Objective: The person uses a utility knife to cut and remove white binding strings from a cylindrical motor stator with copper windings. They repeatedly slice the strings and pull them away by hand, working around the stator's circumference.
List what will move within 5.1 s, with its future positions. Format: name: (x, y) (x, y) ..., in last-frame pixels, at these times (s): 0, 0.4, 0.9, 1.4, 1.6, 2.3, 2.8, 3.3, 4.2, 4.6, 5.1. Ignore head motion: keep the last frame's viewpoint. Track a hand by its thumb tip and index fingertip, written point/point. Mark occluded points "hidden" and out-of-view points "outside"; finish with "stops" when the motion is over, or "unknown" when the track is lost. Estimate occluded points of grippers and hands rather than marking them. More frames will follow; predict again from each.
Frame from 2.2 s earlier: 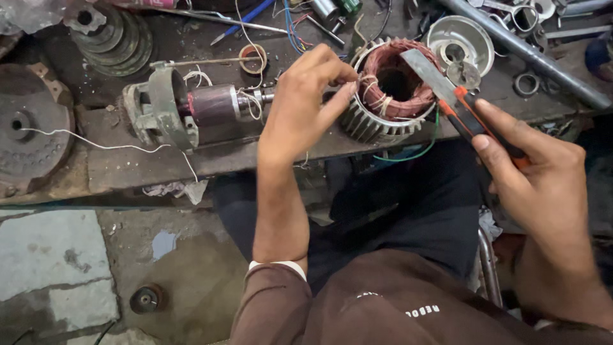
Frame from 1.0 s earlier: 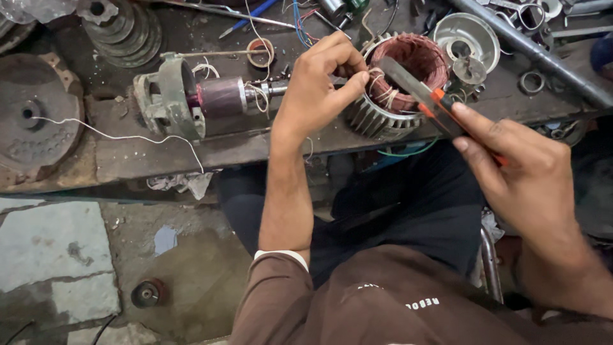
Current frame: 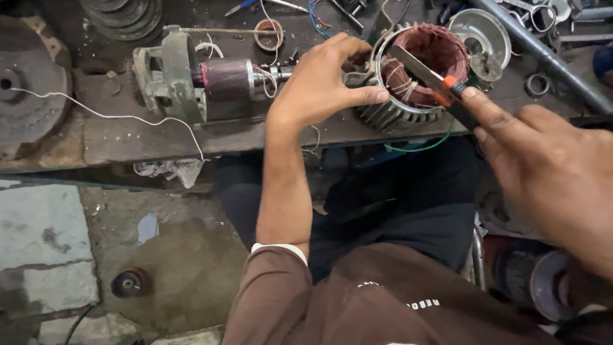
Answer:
orange and black utility knife: (454, 97) (447, 88) (446, 97) (441, 97) (431, 87) (469, 66) (532, 13) (530, 25) (521, 35) (520, 38) (535, 69)
left hand: (385, 101)/(367, 49) (387, 101)/(367, 51) (388, 100)/(367, 50) (388, 99)/(368, 53) (391, 99)/(370, 50) (393, 92)/(373, 46) (384, 58)/(380, 50) (387, 56)/(382, 50) (390, 60)/(384, 54) (403, 56)/(389, 53) (409, 107)/(399, 29)
right hand: (481, 136)/(469, 92) (476, 127)/(463, 82) (471, 123)/(462, 84) (464, 133)/(461, 87) (451, 116)/(446, 73) (493, 98)/(500, 58) (535, 50)/(550, 20) (529, 56)/(546, 20) (526, 63)/(545, 28) (514, 68)/(529, 33) (519, 115)/(524, 80)

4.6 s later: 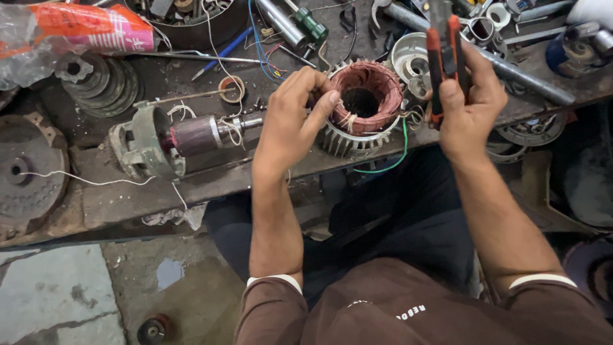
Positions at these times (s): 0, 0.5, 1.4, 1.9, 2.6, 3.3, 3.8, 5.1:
orange and black utility knife: (445, 53) (458, 82) (405, 121) (390, 130) (390, 132) (398, 128) (381, 121) (371, 115)
left hand: (340, 92)/(328, 91) (358, 134)/(332, 69) (367, 132)/(327, 54) (285, 94)/(306, 39) (287, 86)/(316, 35) (304, 79)/(321, 45) (306, 74)/(307, 34) (282, 63)/(283, 41)
right hand: (447, 80)/(454, 47) (453, 125)/(454, 91) (409, 151)/(405, 101) (401, 159)/(391, 114) (407, 162)/(388, 117) (418, 161)/(402, 117) (401, 147)/(379, 104) (396, 146)/(370, 110)

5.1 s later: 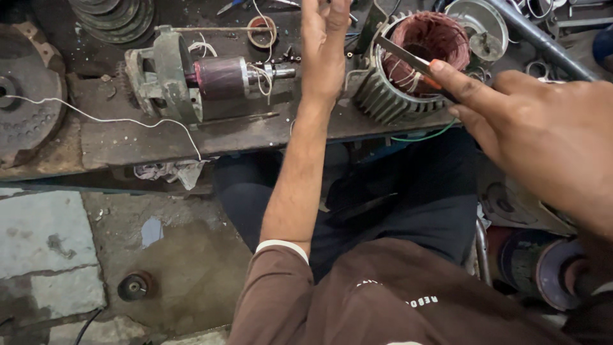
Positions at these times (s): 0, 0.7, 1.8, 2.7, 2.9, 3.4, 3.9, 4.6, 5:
orange and black utility knife: (439, 80) (442, 73) (440, 56) (498, 3) outside outside outside outside outside
left hand: (342, 5)/outside (344, 8)/outside outside (373, 38)/(368, 29) (392, 52)/(389, 34) (396, 35)/(405, 8) (401, 38)/(409, 15) (415, 31)/(424, 12) (404, 37)/(414, 14)
right hand: (459, 119)/(439, 75) (456, 115)/(434, 70) (503, 101)/(443, 56) (504, 34)/outside outside outside outside outside outside

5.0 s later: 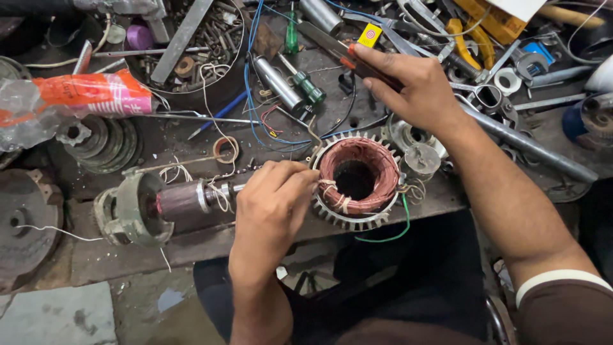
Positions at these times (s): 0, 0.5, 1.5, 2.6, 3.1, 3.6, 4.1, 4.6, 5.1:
orange and black utility knife: (360, 64) (350, 82) (347, 78) (355, 75) stops
left hand: (315, 188)/(316, 174) (316, 195)/(312, 186) (312, 195)/(306, 189) (329, 199)/(322, 189) (329, 201)/(320, 196) (334, 210)/(327, 205) (327, 204)/(316, 197) (331, 207)/(321, 201) (335, 202)/(320, 187)
right hand: (367, 84)/(357, 46) (355, 100)/(341, 64) (357, 98)/(346, 62) (364, 92)/(353, 61) (366, 91)/(355, 63) (367, 93)/(358, 65) (365, 96)/(355, 68) stops

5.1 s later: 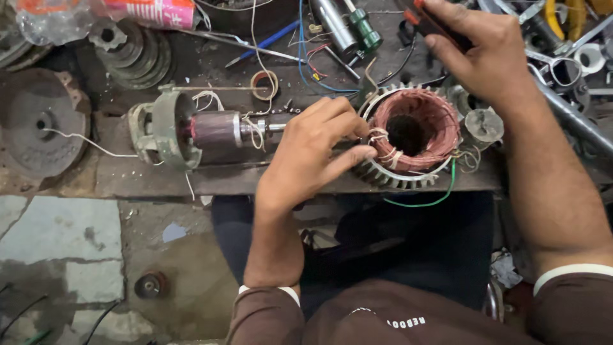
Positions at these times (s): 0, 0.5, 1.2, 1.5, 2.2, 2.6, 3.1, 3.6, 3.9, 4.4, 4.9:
left hand: (375, 153)/(362, 135) (371, 154)/(360, 141) (367, 161)/(361, 147) (367, 143)/(360, 135) (365, 170)/(364, 152) (373, 173)/(361, 150) (370, 157)/(362, 150) (372, 156)/(363, 147) (372, 162)/(365, 150) (371, 161)/(361, 152) (364, 161)/(357, 153)
right hand: (430, 41)/(427, 2) (429, 45)/(426, 6) (428, 45)/(429, 5) (425, 44)/(422, 3) (438, 40)/(435, 14) (439, 39)/(440, 16) (437, 39)/(436, 18) (435, 42)/(438, 21) (434, 41)/(436, 20) (435, 43)/(432, 21) (426, 47)/(426, 15)

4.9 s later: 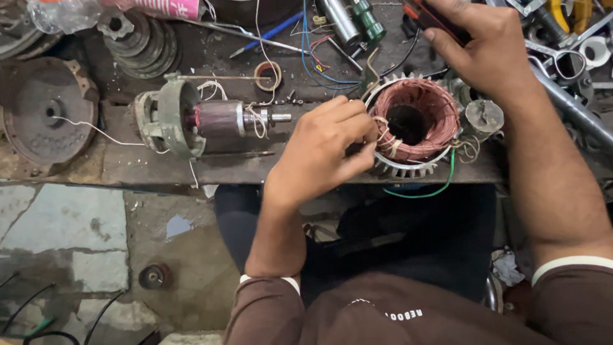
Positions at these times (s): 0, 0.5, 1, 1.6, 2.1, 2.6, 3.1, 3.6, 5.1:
orange and black utility knife: (424, 14) (427, 9) (425, 9) (428, 9) (429, 8) (532, 14) (445, 140) (403, 157) (394, 162)
motor stator with copper windings: (410, 125) (410, 125) (410, 125) (410, 125) (410, 125) (400, 118) (402, 118) (393, 130) (384, 136)
left hand: (371, 148)/(364, 140) (375, 143)/(355, 122) (370, 141)/(361, 132) (375, 139)/(377, 104) (378, 142)/(375, 110) (368, 116)/(365, 110) (375, 116)/(371, 108) (366, 109)/(363, 114) (306, 79)/(302, 101)
right hand: (434, 36)/(435, 2) (432, 30)/outside (432, 30)/outside (434, 28)/outside (437, 27)/outside (509, 11)/outside (449, 175)/(448, 112) (407, 186)/(398, 137) (407, 208)/(389, 159)

